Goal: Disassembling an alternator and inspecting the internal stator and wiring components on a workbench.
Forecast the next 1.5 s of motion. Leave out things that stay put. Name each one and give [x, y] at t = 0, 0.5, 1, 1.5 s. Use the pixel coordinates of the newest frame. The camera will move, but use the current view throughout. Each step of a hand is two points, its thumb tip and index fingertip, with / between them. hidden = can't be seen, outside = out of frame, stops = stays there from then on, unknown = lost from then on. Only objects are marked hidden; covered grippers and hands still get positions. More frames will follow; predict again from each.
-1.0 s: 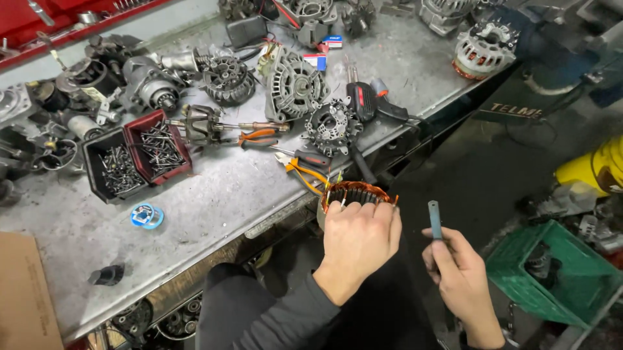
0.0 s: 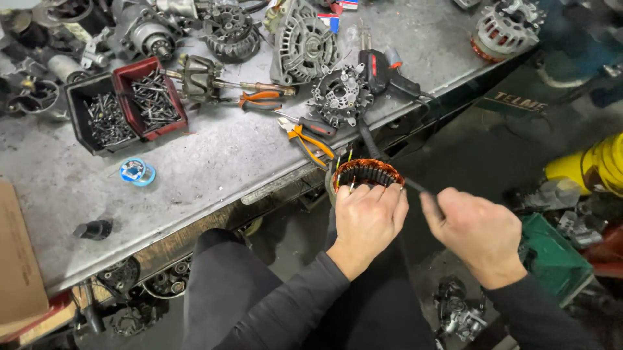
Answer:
flat metal scraper blade: [420, 189] [421, 194] [416, 192] [413, 175]
right hand: [425, 192]/[453, 214] [417, 189]/[452, 205] [412, 189]/[449, 202] [419, 183]/[453, 196]

